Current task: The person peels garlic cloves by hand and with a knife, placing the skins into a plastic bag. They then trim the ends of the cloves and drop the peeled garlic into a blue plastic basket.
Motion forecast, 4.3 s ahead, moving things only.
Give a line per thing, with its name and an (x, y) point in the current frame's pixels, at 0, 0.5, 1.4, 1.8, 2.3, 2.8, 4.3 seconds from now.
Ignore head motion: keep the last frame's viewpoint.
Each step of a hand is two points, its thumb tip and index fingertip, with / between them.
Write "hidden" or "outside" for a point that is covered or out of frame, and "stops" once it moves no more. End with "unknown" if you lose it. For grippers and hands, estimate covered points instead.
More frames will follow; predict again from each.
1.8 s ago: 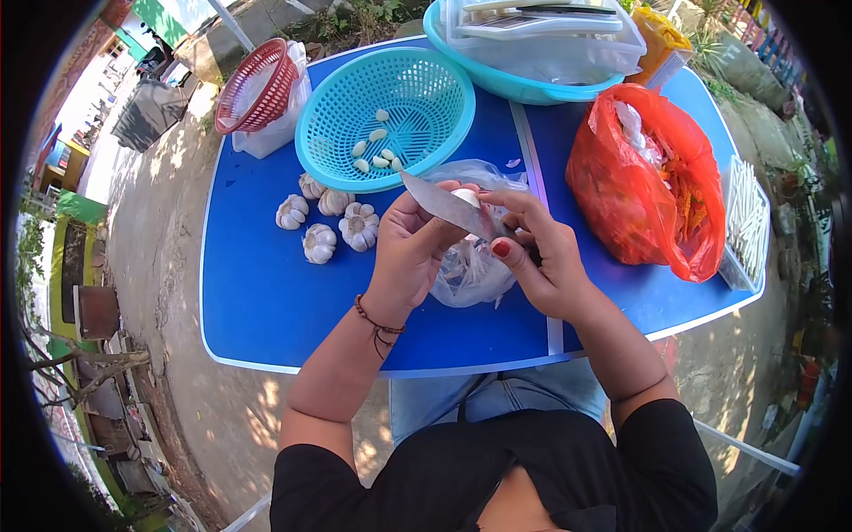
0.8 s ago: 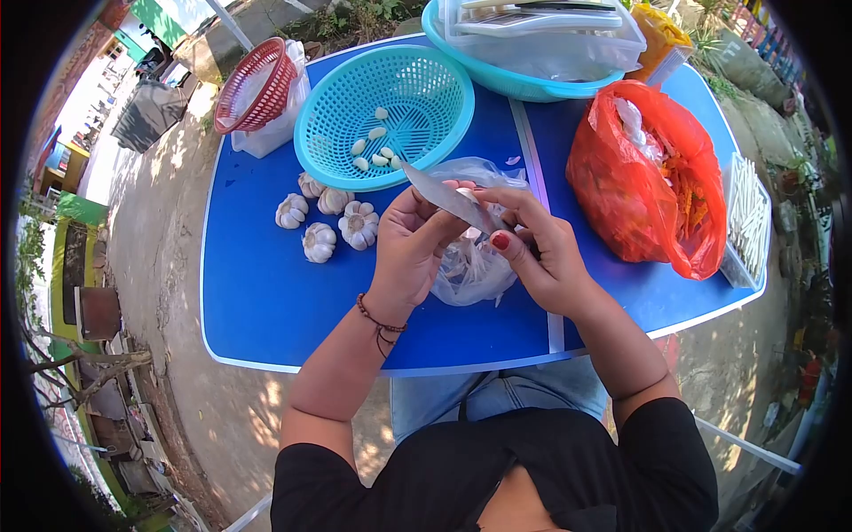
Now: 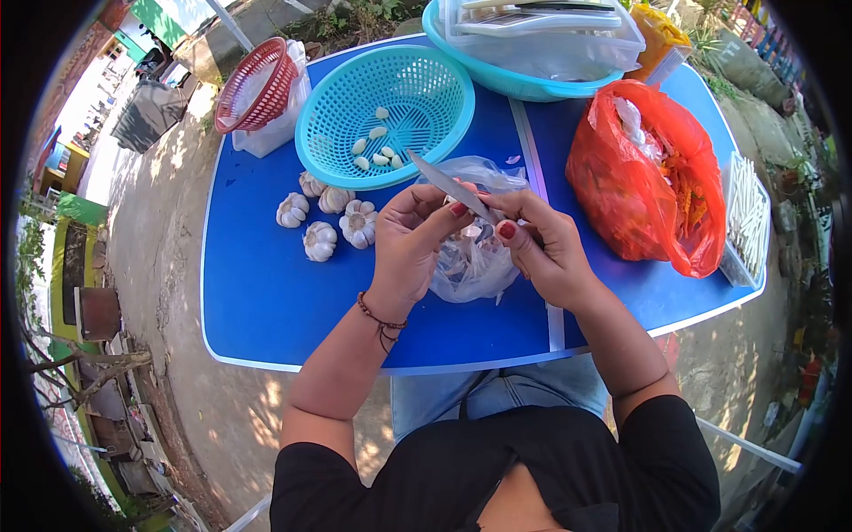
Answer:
kitchen knife with wooden handle: (482, 211) (485, 214) (532, 185) (484, 225) (492, 213) (509, 202) (500, 212)
garlic clove: (455, 198) (463, 189) (474, 208) (468, 199) (465, 201) (478, 188) (466, 195)
left hand: (457, 204)/(457, 185) (454, 196)/(464, 173) (462, 211)/(468, 195) (451, 205)/(456, 195) (437, 195)/(461, 195) (442, 186)/(460, 199) (463, 210)/(458, 192)
right hand: (499, 230)/(487, 204) (500, 228)/(483, 210) (544, 185)/(522, 169) (503, 231)/(483, 202) (508, 222)/(483, 192) (519, 206)/(494, 182) (516, 210)/(483, 193)

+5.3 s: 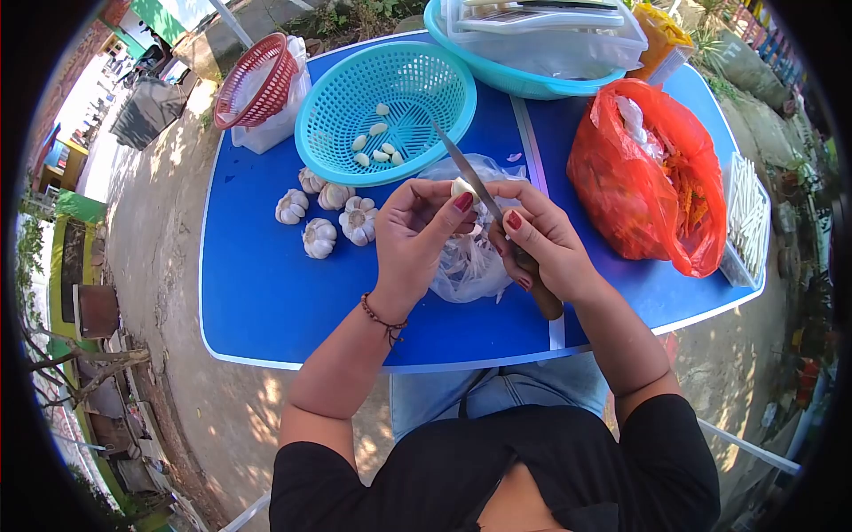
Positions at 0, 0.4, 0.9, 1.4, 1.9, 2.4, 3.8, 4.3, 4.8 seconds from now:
left hand: (460, 201)/(458, 189) (458, 200)/(459, 187) (455, 194)/(456, 177) (453, 195)/(457, 175) (453, 197)/(458, 177) (456, 199)/(461, 174) (461, 210)/(456, 181) (447, 191)/(450, 167) (473, 217)/(465, 192)

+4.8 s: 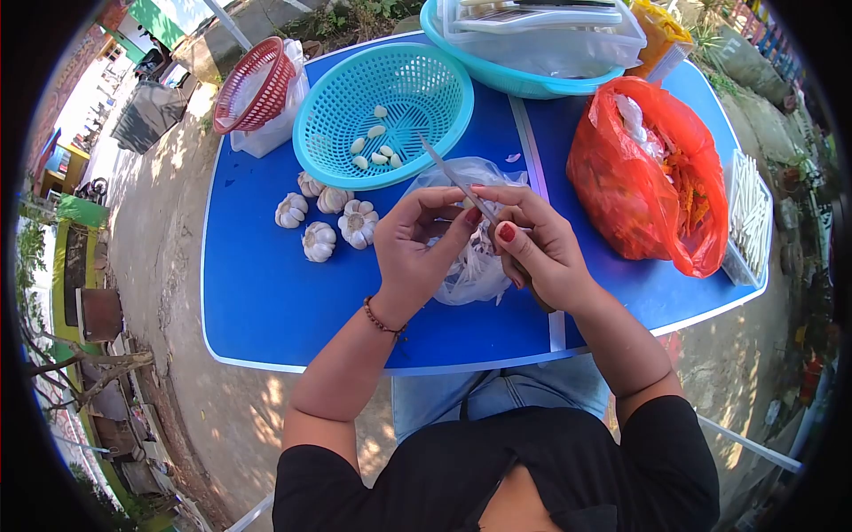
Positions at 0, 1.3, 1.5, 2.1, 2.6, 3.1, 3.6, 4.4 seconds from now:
kitchen knife with wooden handle: (490, 217) (499, 212) (495, 217) (487, 215) (505, 208) (509, 204) (511, 203) (497, 216)
garlic clove: (470, 203) (454, 189) (464, 197) (459, 205) (465, 198) (471, 201) (460, 188) (465, 199)
left hand: (470, 221)/(462, 195) (449, 202)/(443, 174) (464, 213)/(460, 184) (465, 217)/(461, 189) (464, 211)/(462, 180) (453, 203)/(461, 189) (441, 196)/(450, 167) (447, 199)/(453, 184)
right hand: (503, 227)/(479, 193) (511, 211)/(484, 189) (508, 221)/(483, 184) (498, 228)/(479, 189) (520, 206)/(489, 183) (525, 205)/(494, 180) (523, 203)/(490, 191) (513, 221)/(480, 187)

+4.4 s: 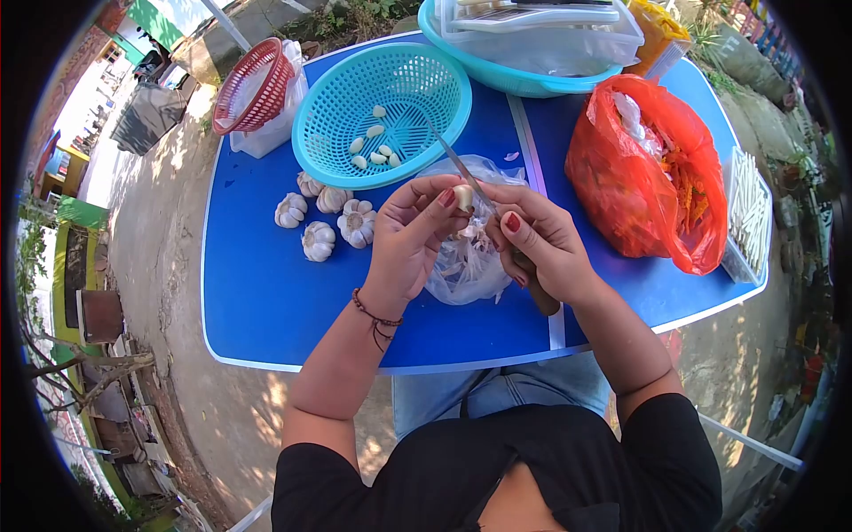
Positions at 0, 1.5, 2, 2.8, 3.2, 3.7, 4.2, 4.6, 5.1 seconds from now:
left hand: (444, 197)/(451, 182) (460, 206)/(457, 173) (466, 216)/(464, 182) (461, 211)/(463, 183) (463, 211)/(464, 183) (471, 216)/(465, 181) (456, 199)/(454, 170) stops

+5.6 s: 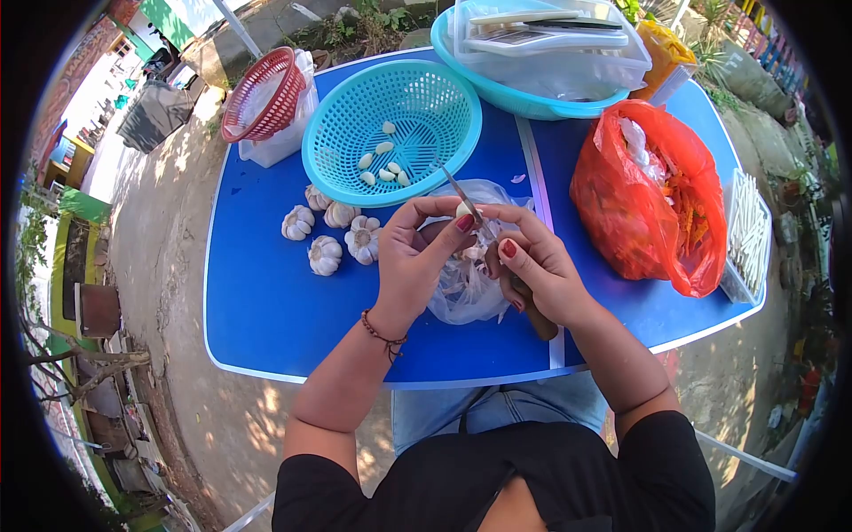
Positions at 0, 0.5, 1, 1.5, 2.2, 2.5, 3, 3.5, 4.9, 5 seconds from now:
right hand: (509, 239)/(480, 216) (510, 241)/(482, 215) (513, 236)/(484, 211) (509, 240)/(482, 214) (513, 240)/(485, 209) (513, 240)/(484, 211) (517, 235)/(485, 212) (523, 229)/(488, 210) (515, 239)/(483, 209) (517, 236)/(485, 207)

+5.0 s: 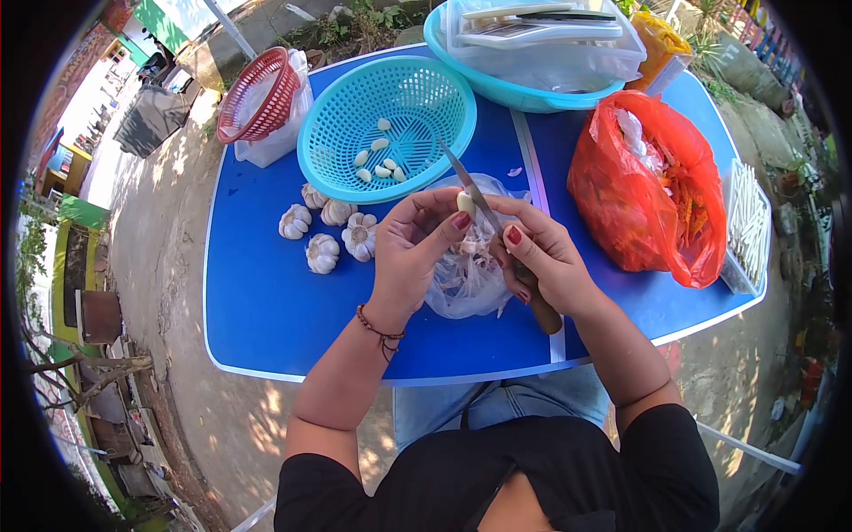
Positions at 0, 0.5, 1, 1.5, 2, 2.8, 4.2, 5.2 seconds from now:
left hand: (459, 221)/(456, 192) (460, 215)/(457, 185) (459, 219)/(454, 189) (461, 221)/(455, 192) (465, 225)/(460, 191) (461, 222)/(457, 192) (456, 216)/(456, 190) (448, 207)/(455, 183)

